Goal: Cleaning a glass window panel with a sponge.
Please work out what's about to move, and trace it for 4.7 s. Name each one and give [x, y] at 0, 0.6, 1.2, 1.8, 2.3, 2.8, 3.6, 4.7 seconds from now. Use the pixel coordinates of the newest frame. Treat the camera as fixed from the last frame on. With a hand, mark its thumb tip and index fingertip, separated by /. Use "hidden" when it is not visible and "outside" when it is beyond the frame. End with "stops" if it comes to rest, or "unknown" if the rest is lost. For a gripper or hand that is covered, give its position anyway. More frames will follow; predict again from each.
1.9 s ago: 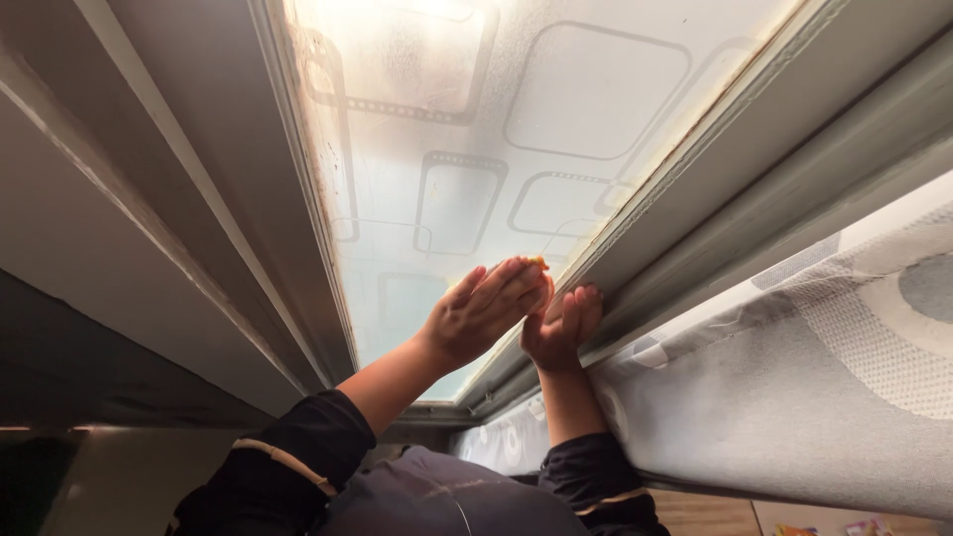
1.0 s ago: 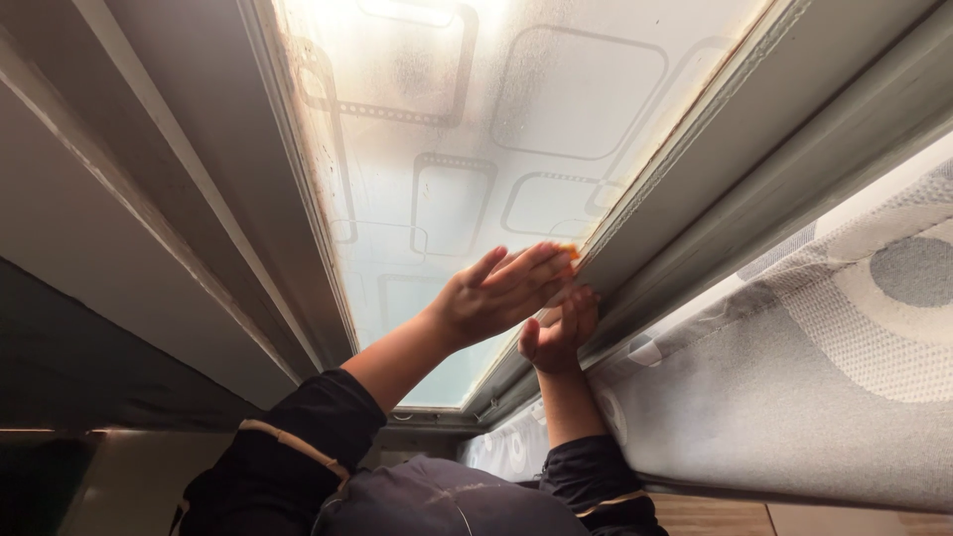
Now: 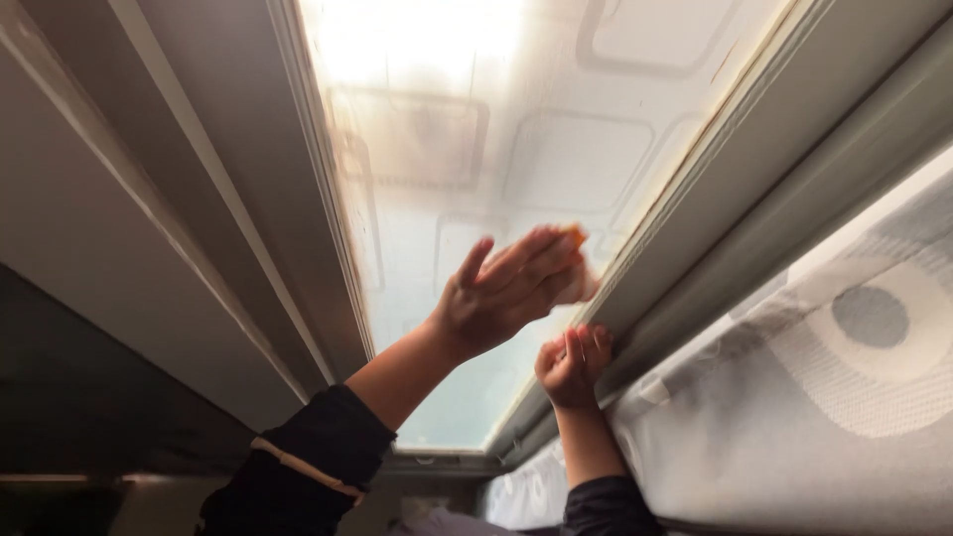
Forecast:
orange and white cleaning cloth: [569, 265] [597, 280] [598, 269] [547, 240] [573, 201] [667, 105] [650, 101] [625, 196]
left hand: [571, 274]/[578, 252] [595, 295]/[618, 268] [598, 286]/[609, 253] [546, 261]/[555, 233] [567, 230]/[574, 191] [630, 160]/[674, 92] [611, 183]/[666, 97] [596, 234]/[638, 179]
right hand: [562, 335]/[573, 327] [568, 336]/[572, 324] [565, 339]/[565, 325] [566, 350]/[567, 336] [567, 356]/[563, 344] [568, 357]/[565, 343] [564, 361]/[563, 350] [558, 374]/[554, 360]

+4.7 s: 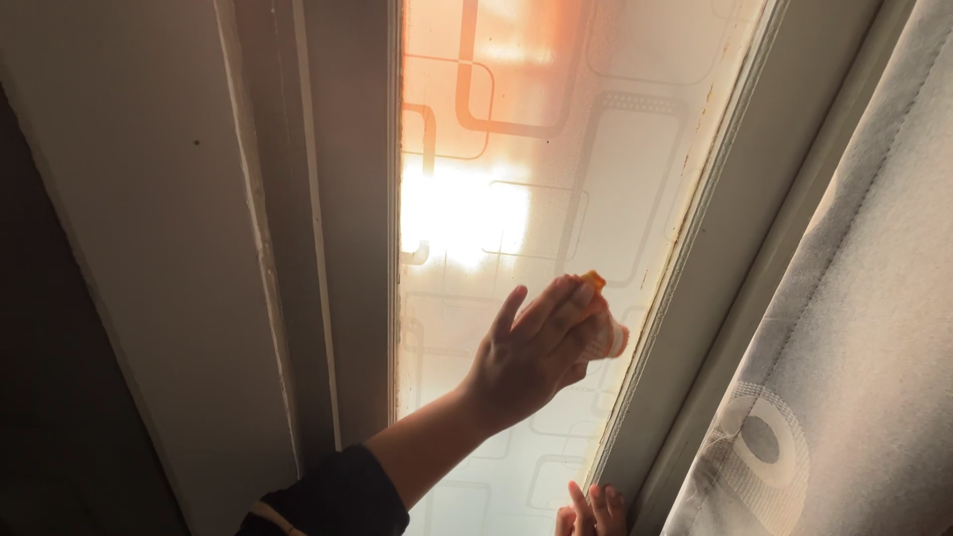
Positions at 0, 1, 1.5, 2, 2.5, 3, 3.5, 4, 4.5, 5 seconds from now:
orange and white cleaning cloth: [596, 320] [650, 295] [560, 300] [500, 298] [482, 384] [470, 264] [465, 349] [457, 407] [468, 388] [494, 384]
left hand: [581, 350]/[598, 308] [632, 317]/[655, 292] [552, 326]/[563, 297] [497, 336]/[502, 288] [478, 406]/[482, 372] [487, 306]/[470, 255] [474, 380]/[463, 343] [463, 429]/[458, 398] [473, 409]/[471, 383] [494, 401]/[496, 380]
right hand: [581, 502]/[575, 486] [580, 502]/[577, 483] [587, 484]/[583, 466] [589, 488]/[583, 472] [583, 487]/[583, 469] [596, 486]/[589, 469] [592, 474]/[588, 457] [586, 466]/[582, 451] stops

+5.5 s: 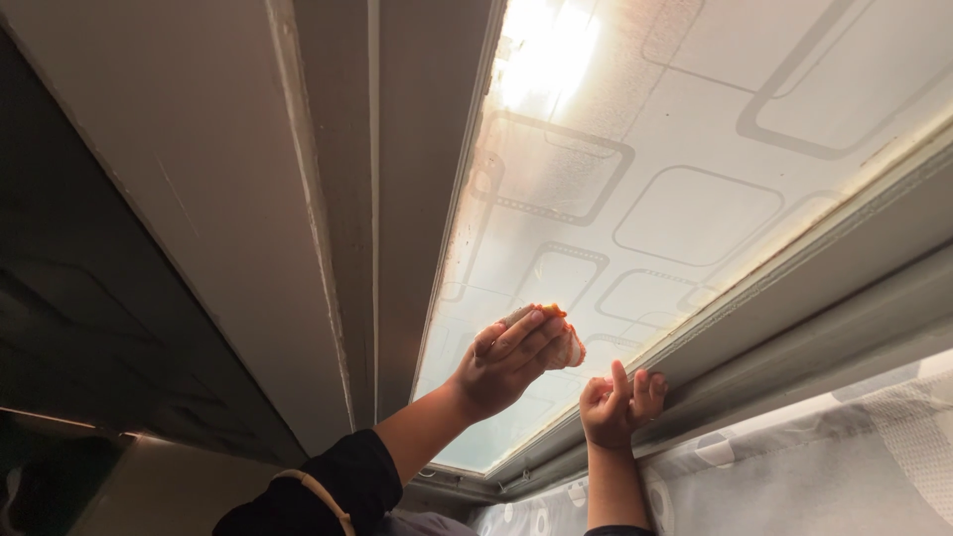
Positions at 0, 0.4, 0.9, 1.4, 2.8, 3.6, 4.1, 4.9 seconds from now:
orange and white cleaning cloth: [557, 333] [644, 319] [603, 361] [522, 356] [454, 309] [456, 294] [450, 290] [426, 339]
left hand: [551, 343]/[568, 330] [635, 339]/[654, 315] [582, 377]/[606, 367] [494, 383]/[503, 376] [457, 399]/[434, 330] [464, 394]/[438, 320] [469, 394]/[441, 314] [444, 427]/[431, 364]
right hand: [616, 377]/[618, 363] [616, 374]/[622, 364] [593, 385]/[618, 383] [509, 383]/[518, 355] [441, 326]/[437, 316] [452, 314]/[443, 302] [449, 314]/[443, 304] [420, 354]/[416, 346]

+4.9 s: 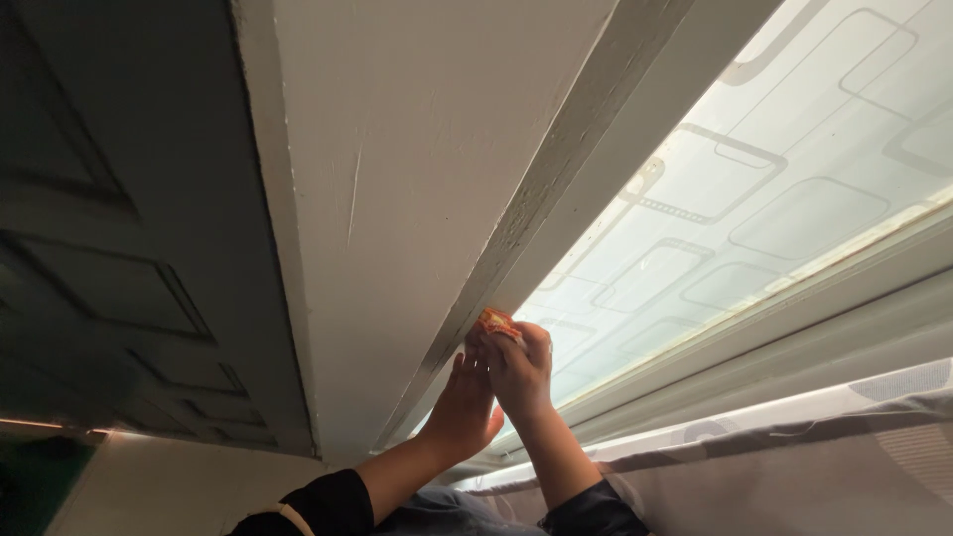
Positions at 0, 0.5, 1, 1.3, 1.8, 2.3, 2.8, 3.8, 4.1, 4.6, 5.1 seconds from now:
orange and white cleaning cloth: [493, 328] [557, 254] [482, 335] [473, 351] [478, 339] [499, 314] [491, 348] [549, 345] [547, 360] [491, 361] [619, 363]
left hand: [503, 412]/[495, 352] [551, 366]/[542, 303] [482, 413]/[477, 352] [472, 430]/[471, 373] [478, 415]/[475, 357] [505, 404]/[500, 343] [475, 422]/[483, 372] [516, 413]/[529, 373] [502, 418]/[526, 379] [473, 424]/[485, 384] [570, 420]/[596, 384]
right hand: [493, 341]/[493, 334] [548, 269]/[556, 265] [477, 347]/[477, 340] [462, 361]/[469, 354] [470, 351]/[477, 342] [490, 330]/[497, 321] [483, 357]/[490, 350] [538, 357]/[547, 349] [541, 366]/[553, 360] [492, 372]/[498, 362] [607, 369]/[619, 365]

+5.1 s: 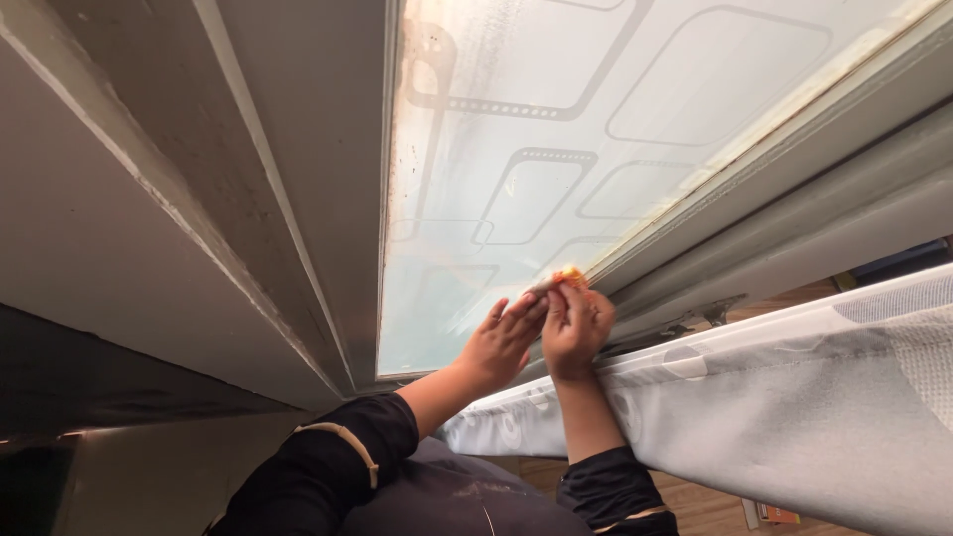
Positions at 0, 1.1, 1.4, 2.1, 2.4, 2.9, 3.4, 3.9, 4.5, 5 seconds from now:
orange and white cleaning cloth: [561, 281] [371, 304] [369, 334] [382, 313] [375, 331] [368, 279] [339, 312] [326, 265] [322, 256] [342, 331]
left hand: [524, 350]/[542, 308] [413, 384]/[394, 335] [393, 404]/[385, 361] [396, 393]/[393, 348] [390, 403]/[387, 360] [429, 382]/[411, 332] [392, 385]/[368, 331] [408, 363]/[372, 298] [399, 347]/[359, 285] [385, 379]/[363, 335]
right hand: [547, 293]/[558, 287] [363, 321]/[362, 311] [358, 342]/[351, 336] [371, 323]/[367, 319] [367, 341]/[362, 333] [369, 294]/[372, 288] [327, 327]/[323, 316] [308, 291]/[299, 275] [307, 275]/[299, 261] [333, 338]/[326, 335]

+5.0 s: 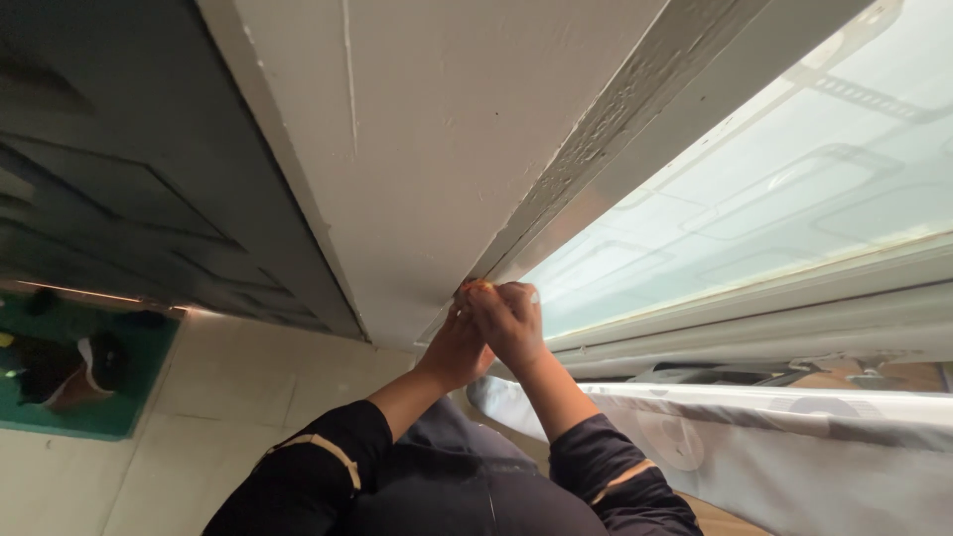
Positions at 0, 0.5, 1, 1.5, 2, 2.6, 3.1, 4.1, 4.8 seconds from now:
orange and white cleaning cloth: [475, 290] [487, 305] [498, 300] [548, 253] [542, 261] [547, 259] [566, 241] [582, 237] [673, 250]
left hand: [492, 345]/[487, 298] [495, 368]/[500, 320] [496, 362]/[496, 313] [570, 345]/[566, 268] [552, 346]/[551, 276] [552, 352]/[554, 283] [559, 332]/[563, 264] [602, 349]/[611, 260] [623, 324]/[649, 279]
right hand: [475, 296]/[475, 291] [487, 312]/[483, 305] [492, 311]/[485, 299] [545, 263]/[546, 258] [521, 277]/[544, 261] [535, 267]/[544, 261] [547, 250]/[564, 241] [572, 256]/[585, 253] [675, 265]/[676, 247]

